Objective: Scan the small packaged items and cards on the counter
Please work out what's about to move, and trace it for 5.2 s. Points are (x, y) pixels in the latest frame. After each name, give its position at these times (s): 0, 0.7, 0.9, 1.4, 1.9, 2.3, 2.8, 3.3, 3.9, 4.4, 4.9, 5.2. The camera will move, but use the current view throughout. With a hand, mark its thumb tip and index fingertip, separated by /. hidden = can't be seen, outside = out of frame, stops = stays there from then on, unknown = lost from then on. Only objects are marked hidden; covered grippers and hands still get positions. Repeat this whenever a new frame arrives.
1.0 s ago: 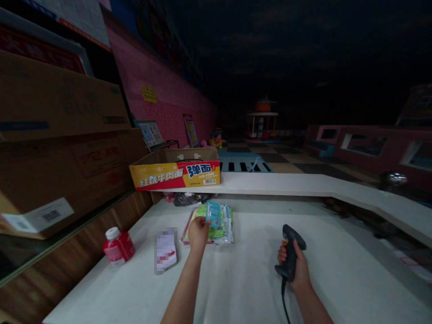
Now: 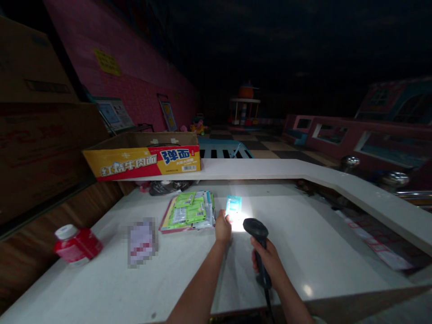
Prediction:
black handheld barcode scanner: (260, 249) (270, 228) (275, 228) (275, 226) (274, 227) (274, 230) (275, 230) (274, 228) (266, 233) (268, 259) (267, 256) (270, 233)
small blue packet: (234, 208) (238, 212) (239, 210) (255, 201) stops
small green packet: (185, 200) (185, 200) (185, 200) (185, 200) (185, 200) (185, 199) (184, 198) (221, 198) (233, 211) stops
left hand: (227, 217)/(229, 215) (237, 220)/(237, 217) (242, 223)/(243, 219) (258, 217)/(257, 207) (244, 210)/(243, 205) (187, 202)/(180, 200) (185, 206)/(173, 206) (217, 205)/(213, 202) (231, 216)/(230, 217) stops
right hand: (250, 236)/(253, 244) (272, 215)/(265, 221) (278, 218)/(269, 220) (279, 216)/(271, 217) (277, 217)/(270, 219) (276, 221)/(271, 222) (275, 221)/(270, 221) (275, 219)/(270, 221) (262, 221)/(259, 226) (257, 247)/(260, 255) (258, 243)/(259, 250) (267, 221)/(263, 227)

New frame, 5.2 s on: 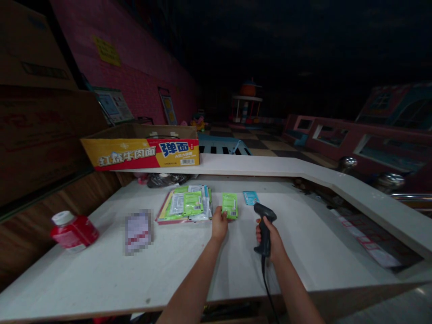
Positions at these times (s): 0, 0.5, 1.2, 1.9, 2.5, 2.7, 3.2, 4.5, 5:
black handheld barcode scanner: (265, 228) (271, 222) (270, 222) (270, 222) (272, 225) (272, 226) (272, 225) (266, 246) (272, 228)
small green packet: (229, 205) (235, 203) (237, 196) (241, 195) stops
small green packet: (193, 203) (193, 203) (193, 203) (193, 203) (193, 203) (193, 202) (206, 196) (231, 206) (230, 206)
left hand: (227, 211)/(226, 210) (233, 204)/(231, 204) (248, 212)/(245, 203) (254, 209)/(251, 201) (199, 203)/(187, 199) (197, 206)/(184, 207) (203, 202)/(199, 198) (228, 213)/(227, 212) (230, 211)/(227, 212)
right hand: (263, 216)/(259, 222) (272, 213)/(266, 216) (272, 212)/(267, 216) (271, 212)/(266, 215) (272, 217)/(267, 218) (272, 218)/(268, 218) (272, 216)/(268, 218) (255, 235)/(259, 244) (272, 215)/(267, 220)

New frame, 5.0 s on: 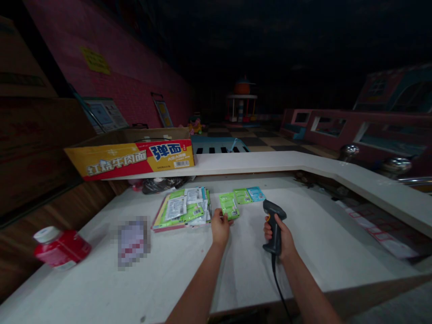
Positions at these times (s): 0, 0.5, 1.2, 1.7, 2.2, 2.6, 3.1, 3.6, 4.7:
black handheld barcode scanner: (275, 226) (278, 225) (276, 223) (277, 222) (277, 224) (278, 227) (279, 228) (278, 226) (267, 253)
small green packet: (229, 206) (238, 203) (255, 190) stops
small silver-white packet: (176, 207) (176, 207) (176, 207) (176, 207) (176, 207) (176, 207) (175, 207) (227, 205) (235, 213)
left hand: (229, 212)/(226, 213) (235, 209)/(232, 211) (253, 194)/(252, 193) (257, 202)/(258, 195) (247, 204)/(247, 197) (193, 205)/(191, 199) (178, 213)/(165, 213) (224, 211)/(219, 208) (227, 212)/(229, 209)
right hand: (273, 213)/(268, 218) (278, 214)/(272, 217) (277, 211)/(271, 215) (277, 210)/(271, 214) (277, 214)/(272, 217) (277, 218)/(273, 220) (278, 218)/(274, 219) (277, 215)/(273, 218) (254, 248)/(261, 252)

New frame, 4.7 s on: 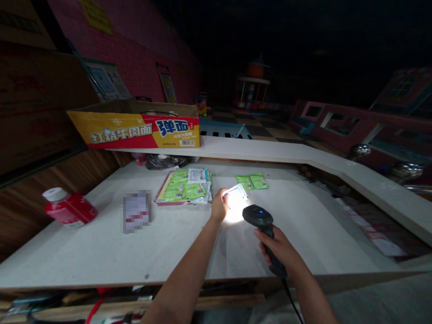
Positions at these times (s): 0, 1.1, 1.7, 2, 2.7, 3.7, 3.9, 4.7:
black handheld barcode scanner: (265, 236) (268, 211) (270, 210) (269, 209) (271, 212) stops
small silver-white packet: (236, 197) (235, 195) (245, 178) stops
small silver-white packet: (196, 176) (196, 176) (196, 176) (196, 176) (196, 176) (197, 169) (219, 168) (234, 191)
left hand: (228, 195)/(230, 193) (228, 194)/(227, 194) (243, 182)/(240, 181) (242, 188)/(241, 182) (225, 183)/(226, 177) (198, 173)/(192, 170) (215, 173)/(210, 173) (227, 192)/(229, 193)
right hand: (253, 230)/(258, 234) (267, 204)/(261, 205) (268, 200)/(262, 203) (268, 200)/(262, 203) (267, 202)/(263, 205) (268, 203)/(263, 205) (268, 202)/(263, 204) (264, 208)/(260, 209)

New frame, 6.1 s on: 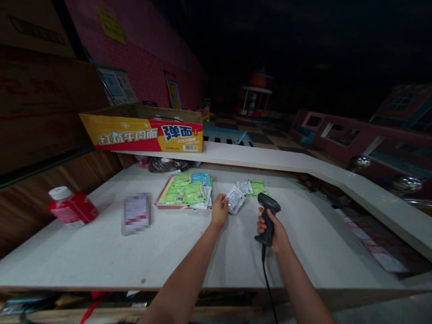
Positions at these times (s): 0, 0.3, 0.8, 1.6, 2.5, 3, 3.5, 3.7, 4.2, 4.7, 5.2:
black handheld barcode scanner: (268, 219) (272, 218) (273, 216) (272, 216) (272, 218) (272, 219) (272, 219) (271, 219) (272, 219) (264, 225) (259, 235)
small silver-white packet: (234, 200) (233, 197) (245, 185) (258, 186) stops
small green packet: (181, 181) (181, 181) (181, 181) (181, 181) (181, 181) (180, 179) (180, 170) (185, 167) (234, 195) (227, 191) (228, 190)
left hand: (228, 198)/(229, 200) (229, 198)/(228, 198) (244, 190)/(239, 190) (253, 192)/(254, 188) (235, 193)/(236, 185) (185, 181)/(174, 182) (181, 177)/(178, 173) (180, 175)/(178, 171) (232, 199)/(225, 201) (225, 197)/(224, 196) (226, 197)/(225, 194)
right hand: (267, 210)/(261, 210) (273, 210)/(266, 210) (275, 208)/(269, 208) (274, 207)/(268, 207) (273, 209)/(268, 209) (272, 212)/(268, 211) (272, 211)/(267, 211) (272, 211)/(267, 211) (272, 210)/(267, 210) (261, 214)/(255, 217) (255, 219)/(252, 228)

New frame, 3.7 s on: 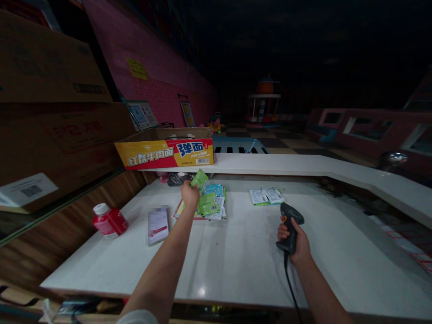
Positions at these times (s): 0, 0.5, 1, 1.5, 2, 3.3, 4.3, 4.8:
black handheld barcode scanner: (290, 228) (290, 228) (281, 235) (276, 245) (284, 231) (291, 227) (291, 232) (291, 231)
small green packet: (199, 179) (248, 203) (241, 200) (241, 199) (243, 201) (260, 192) (259, 196) (259, 196)
left hand: (195, 186)/(194, 183) (246, 208)/(239, 210) (238, 206)/(238, 205) (240, 206)/(239, 203) (241, 206)/(238, 207) (261, 199)/(259, 205) (216, 207)/(201, 204) (214, 205)/(201, 200)
right hand: (290, 219)/(284, 219) (289, 218)/(284, 219) (277, 222)/(271, 226) (269, 228)/(267, 238) (282, 219)/(275, 225) (290, 216)/(284, 220) (290, 221)/(286, 223) (289, 221)/(285, 222)

